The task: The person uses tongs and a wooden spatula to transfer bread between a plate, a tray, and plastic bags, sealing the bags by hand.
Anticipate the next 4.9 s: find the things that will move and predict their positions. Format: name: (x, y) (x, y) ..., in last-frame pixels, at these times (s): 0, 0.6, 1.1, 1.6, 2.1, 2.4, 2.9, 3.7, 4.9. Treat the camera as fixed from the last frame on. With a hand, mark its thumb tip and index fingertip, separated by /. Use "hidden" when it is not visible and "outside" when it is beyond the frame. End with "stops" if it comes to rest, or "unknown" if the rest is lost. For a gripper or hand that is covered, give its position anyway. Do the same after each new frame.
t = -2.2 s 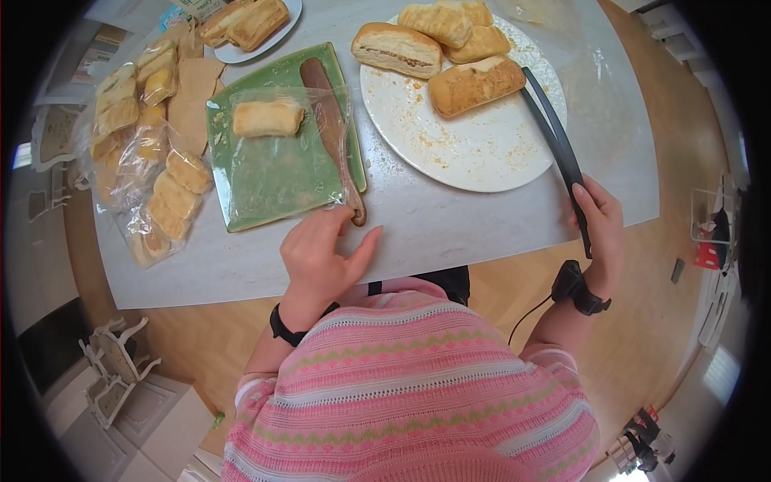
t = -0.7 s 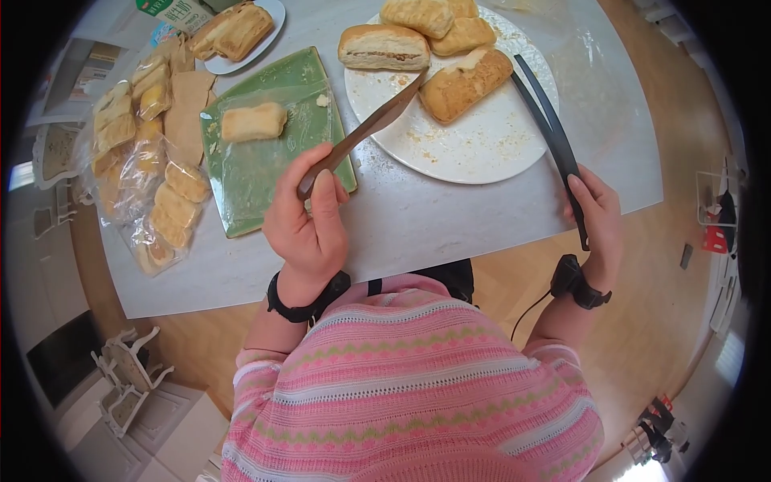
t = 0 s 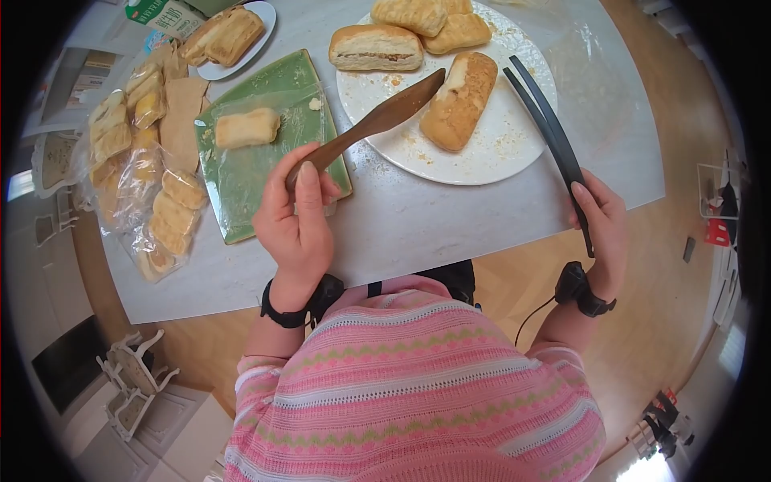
black tongs: (559, 147) (545, 160) (541, 151) (555, 152) (551, 149) (550, 149) (549, 147) (530, 142) (375, 150)
wooden spatula: (365, 128) (364, 126) (370, 122) (384, 125) (427, 113) (431, 117) (431, 119) (418, 118) (418, 118)
long golden-brown bread roll: (459, 100) (473, 98) (476, 92) (498, 81) (496, 76) (495, 75) (495, 72) (482, 66) (347, 100)
clear plastic bag with a small pale bread: (267, 149) (267, 149) (267, 149) (267, 149) (267, 149) (267, 149) (267, 149) (267, 149) (248, 169)
left hand: (307, 170)/(312, 145) (290, 160)/(307, 142) (294, 158)/(311, 140) (321, 167)/(333, 147) (385, 176)/(370, 137) (399, 182)/(383, 139) (401, 187)/(389, 142) (316, 178)/(284, 146) (287, 168)/(271, 142)
right hand: (575, 185)/(568, 170) (562, 193)/(555, 180) (555, 187)/(548, 172) (563, 183)/(557, 168) (560, 178)/(553, 165) (559, 177)/(552, 165) (557, 176)/(550, 163) (541, 178)/(534, 162) (407, 205)/(406, 178)

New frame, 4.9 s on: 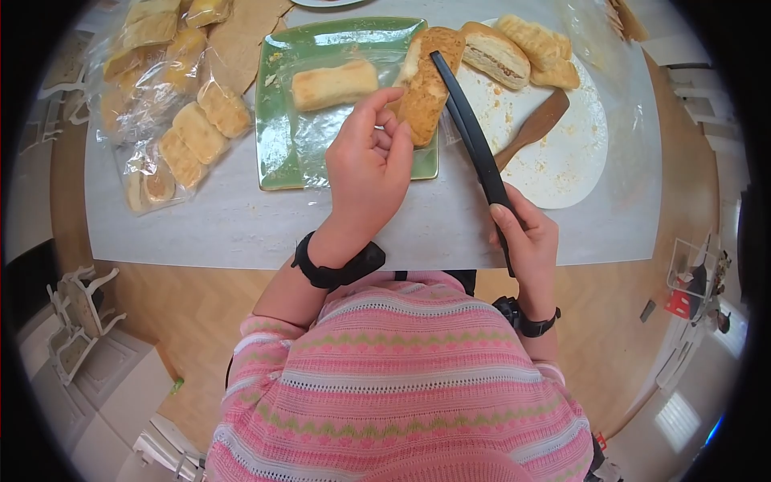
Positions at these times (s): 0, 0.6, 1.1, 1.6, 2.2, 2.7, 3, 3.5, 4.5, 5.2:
black tongs: (477, 147) (461, 186) (444, 185) (508, 167) (469, 168) (447, 182) (451, 180) (458, 171) (476, 169) (506, 162)
long golden-brown bread roll: (428, 84) (398, 113) (370, 117) (370, 110) (329, 125) (301, 126) (312, 129) (315, 128) (348, 107) (347, 105)
clear plastic bag with a small pale bread: (341, 111) (338, 109) (328, 114) (328, 111) (312, 124) (302, 123) (313, 124) (317, 123) (349, 104) (348, 102)
left hand: (400, 128)/(396, 95) (393, 128)/(393, 96) (377, 144)/(377, 114) (365, 140)/(362, 111) (364, 140)/(361, 113) (361, 136)/(364, 127) (352, 135)/(353, 127) (362, 135)/(365, 126) (386, 142)/(381, 127) (385, 168)/(369, 123)
right hand: (494, 208)/(496, 183) (495, 236)/(490, 214) (485, 230)/(477, 208) (546, 233)/(541, 208) (516, 227)/(508, 203) (501, 237)/(495, 211) (510, 237)/(502, 211) (513, 229)/(507, 205) (527, 228)/(520, 207) (538, 216)/(529, 195)

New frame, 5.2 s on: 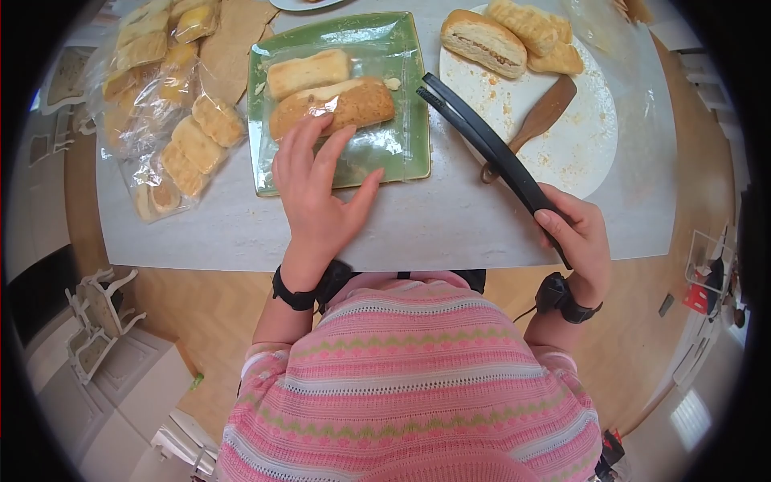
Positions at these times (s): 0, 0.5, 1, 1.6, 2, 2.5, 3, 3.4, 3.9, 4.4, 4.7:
black tongs: (501, 157) (597, 152) (584, 151) (584, 146) (583, 145) (579, 141) (577, 136) (578, 135) (583, 138) stops
long golden-brown bread roll: (331, 107) (331, 107) (331, 107) (331, 107) (331, 107) (328, 111) (331, 123) (336, 122) (336, 121) (338, 120) (342, 118)
left hand: (371, 170)/(347, 127) (374, 171)/(363, 135) (380, 173)/(371, 139) (378, 174)/(372, 151) (373, 175)/(374, 163) (349, 169)/(348, 164) (335, 161)/(327, 157) (338, 158)/(330, 154) (338, 158)/(331, 154) (341, 157)/(334, 152) (348, 154)/(342, 150)
right hand: (537, 215)/(528, 191) (592, 186)/(598, 162) (577, 182)/(585, 161) (575, 178)/(582, 158) (575, 177)/(585, 157) (570, 174)/(585, 150) (567, 170)/(588, 149) (569, 166)/(590, 148) (573, 167)/(590, 144) (532, 162)/(538, 137) (473, 184)/(476, 150)

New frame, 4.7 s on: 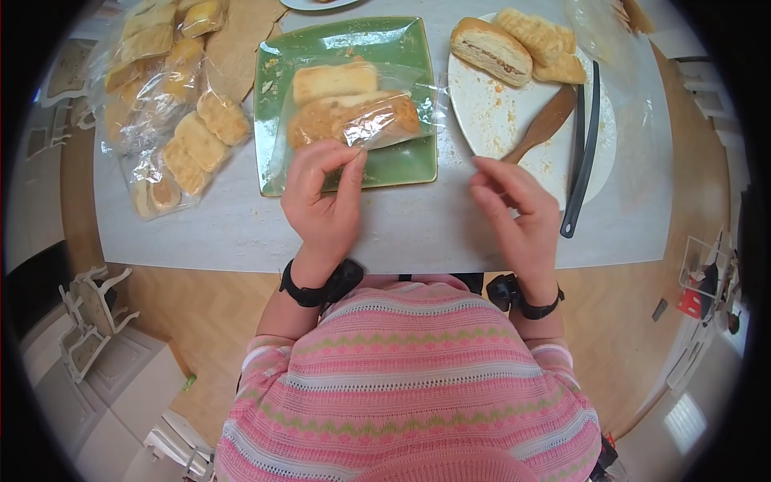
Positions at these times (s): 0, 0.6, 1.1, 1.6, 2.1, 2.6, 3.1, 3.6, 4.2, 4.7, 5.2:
long golden-brown bread roll: (353, 120) (370, 132) (380, 125) (376, 129) (347, 158) (357, 174) (362, 138) (355, 121) (351, 104) (347, 109) (358, 128)
clear plastic bag with a small pale bread: (355, 108) (365, 123) (372, 119) (379, 126) (355, 156) (364, 173) (331, 126) (317, 115) (318, 107) (313, 116) (324, 129)
left hand: (359, 157)/(353, 152) (398, 187)/(397, 181) (380, 195)/(375, 174) (343, 160)/(326, 125) (313, 101)/(333, 55) (351, 90)/(373, 115) (248, 98)/(289, 95) (240, 101)/(279, 95) (249, 91)/(274, 83) (224, 102)/(271, 89) (240, 108)/(288, 95)
right hand: (480, 189)/(483, 156) (413, 178)/(427, 179) (408, 184)/(429, 192) (429, 191)/(455, 199) (438, 205)/(466, 205) (459, 173)/(474, 187) (463, 109)/(470, 74) (388, 130)/(396, 79) (435, 79)/(410, 57) (409, 101)/(412, 43) (414, 80)/(403, 72)

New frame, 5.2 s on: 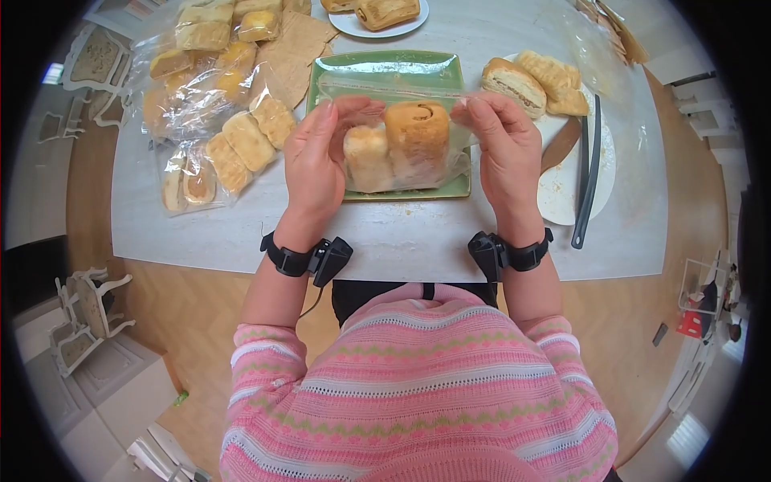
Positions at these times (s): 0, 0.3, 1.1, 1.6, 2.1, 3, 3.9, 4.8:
long golden-brown bread roll: (417, 141) (415, 140) (419, 143) (415, 149) (417, 149) (384, 172) (215, 144) (178, 122)
clear plastic bag with a small pale bread: (398, 135) (396, 134) (401, 141) (400, 146) (405, 149) (369, 173) (206, 144) (173, 126)
left hand: (325, 104)/(366, 102) (356, 119)/(371, 93) (337, 111)/(346, 92) (319, 120)/(328, 114) (353, 131)/(327, 137) (305, 183)/(285, 193) (156, 171)/(172, 155) (143, 115)/(144, 118)
right hand: (473, 105)/(463, 98) (478, 98)/(464, 96) (494, 115)/(490, 101) (508, 152)/(492, 145) (526, 154)/(511, 132) (431, 206)/(428, 140) (411, 157)/(403, 122) (421, 181)/(416, 159)

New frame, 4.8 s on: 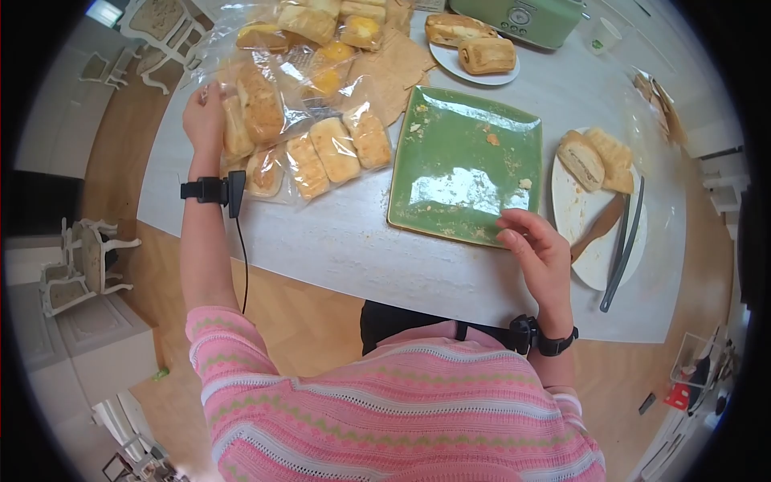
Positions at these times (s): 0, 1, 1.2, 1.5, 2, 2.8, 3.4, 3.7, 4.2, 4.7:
long golden-brown bread roll: (260, 104) (266, 106) (277, 102) stops
clear plastic bag with a small pale bread: (253, 106) (262, 105) (274, 106) stops
empty clear printed plastic bag: (664, 235) (664, 235) (664, 235) (663, 252) (663, 251) (539, 200) (520, 204) (530, 225) (539, 226) (543, 232)
left hand: (218, 83)/(215, 87) (210, 100)/(189, 101) (215, 100)/(188, 102) (237, 100)/(205, 96) (364, 134)/(340, 96) (519, 243)/(527, 224) (489, 249)/(483, 219) (504, 265)/(492, 220) (515, 268)/(534, 241) (509, 252)/(521, 234)
right hand: (508, 235)/(505, 214) (638, 288)/(635, 281) (652, 283)/(655, 276) (648, 279)/(653, 275) (667, 285)/(667, 280) (575, 285)/(591, 270) (566, 259)/(558, 249) (547, 260)/(543, 250) (530, 274)/(526, 267) (531, 278)/(528, 277)

